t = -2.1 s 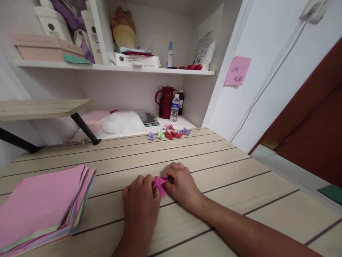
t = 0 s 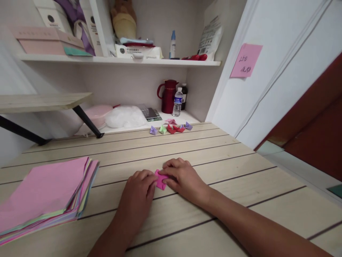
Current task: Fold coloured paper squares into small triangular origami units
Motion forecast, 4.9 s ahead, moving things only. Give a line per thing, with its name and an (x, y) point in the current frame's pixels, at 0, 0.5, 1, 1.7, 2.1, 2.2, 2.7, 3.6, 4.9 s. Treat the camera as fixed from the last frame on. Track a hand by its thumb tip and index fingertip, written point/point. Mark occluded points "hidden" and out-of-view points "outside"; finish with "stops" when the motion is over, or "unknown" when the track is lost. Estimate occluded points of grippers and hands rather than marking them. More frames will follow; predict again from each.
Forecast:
magenta folded origami paper: (161, 180) (161, 181) (161, 180) (161, 179) (162, 180) (162, 180) (156, 181) outside outside
left hand: (154, 182)/(163, 177) (155, 197)/(163, 180) (155, 201)/(165, 183) (151, 199)/(165, 182) (152, 200)/(163, 181) (151, 199)/(163, 181) (149, 190)/(157, 172) outside outside
right hand: (165, 180)/(159, 175) (165, 180)/(157, 174) (172, 169)/(161, 166) (165, 177)/(162, 178) (163, 186)/(162, 178) (162, 188)/(161, 177) (167, 188)/(158, 178) outside outside

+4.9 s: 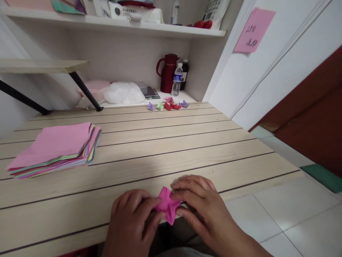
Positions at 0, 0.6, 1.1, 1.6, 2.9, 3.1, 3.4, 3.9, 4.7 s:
left hand: (156, 212)/(161, 202) (155, 212)/(162, 203) (157, 218)/(164, 205) (157, 216)/(164, 203) (152, 213)/(169, 201) (152, 214)/(168, 202) (151, 213)/(165, 203) (158, 205)/(161, 201) (156, 201)/(153, 208)
right hand: (177, 209)/(170, 200) (179, 203)/(171, 202) (180, 205)/(172, 195) (180, 203)/(172, 193) (182, 203)/(179, 205) (180, 200)/(178, 203) (178, 197)/(178, 201) (176, 195)/(178, 200) (179, 194)/(177, 187)

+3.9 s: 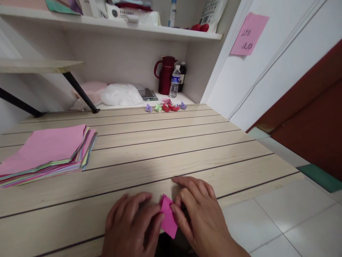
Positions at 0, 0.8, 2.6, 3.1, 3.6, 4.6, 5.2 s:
magenta folded origami paper: (168, 216) (171, 211) (199, 205) (173, 198) (161, 197) (167, 201) (167, 214)
left hand: (156, 213)/(160, 208) (154, 208)/(151, 217) unknown
right hand: (175, 202)/(177, 207) (179, 200)/(176, 193) (194, 221)/(186, 210) (168, 210)/(165, 207) unknown

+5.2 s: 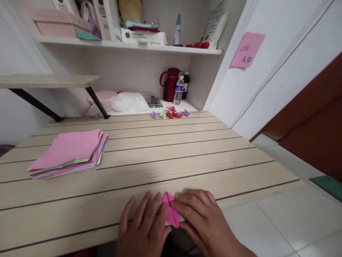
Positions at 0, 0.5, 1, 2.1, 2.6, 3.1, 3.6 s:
magenta folded origami paper: (170, 209) (172, 209) (170, 201) (169, 200) (170, 200) (167, 200) (167, 196)
left hand: (163, 221)/(167, 206) (165, 225)/(168, 212) (162, 214)/(168, 209) (162, 206)/(160, 208) (162, 205)/(159, 204) (157, 206)/(155, 205) (170, 225)/(174, 207)
right hand: (179, 219)/(171, 204) (178, 221)/(170, 209) (178, 203)/(173, 203) (176, 196)/(177, 200) (180, 193)/(175, 192) (184, 200)/(167, 195) (185, 202)/(169, 196)

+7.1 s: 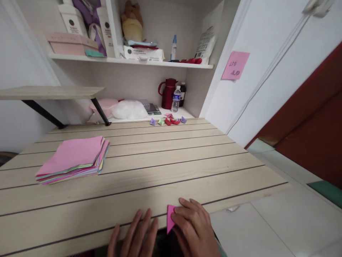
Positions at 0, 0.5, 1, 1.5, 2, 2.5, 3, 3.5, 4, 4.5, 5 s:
magenta folded origami paper: (171, 218) (180, 165) (158, 142) (156, 141) (155, 141) (149, 139) (160, 144) (159, 144) (159, 145) (159, 144) (163, 147)
right hand: (183, 222)/(172, 216) (178, 164)/(180, 168) (156, 137)/(159, 143) (159, 136)/(157, 144) (154, 142)/(157, 146) (164, 131)/(161, 140) (161, 139)/(154, 138) (161, 138)/(154, 139) (159, 142)/(157, 139) (158, 141)/(159, 143) (162, 146)/(163, 141)

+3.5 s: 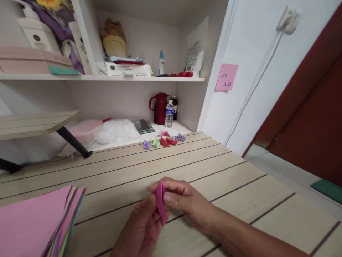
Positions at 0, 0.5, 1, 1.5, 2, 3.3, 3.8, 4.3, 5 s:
magenta folded origami paper: (161, 202) (160, 197) (159, 197) (165, 201) (164, 201) (165, 191) (164, 195) (163, 195) (158, 199)
left hand: (160, 197)/(160, 196) (158, 194)/(160, 193) (159, 196)/(158, 200) (157, 195)/(161, 199) (157, 194)/(161, 201) (169, 204)/(166, 192) (170, 206)/(164, 192) (166, 204)/(161, 189) (160, 199)/(167, 193)
right hand: (163, 195)/(151, 192) (159, 195)/(155, 184) (158, 196)/(159, 194) (164, 199)/(166, 192) (164, 199)/(166, 199) (162, 189)/(169, 187) (163, 196)/(166, 188) (162, 197)/(166, 192) (167, 198)/(160, 202)

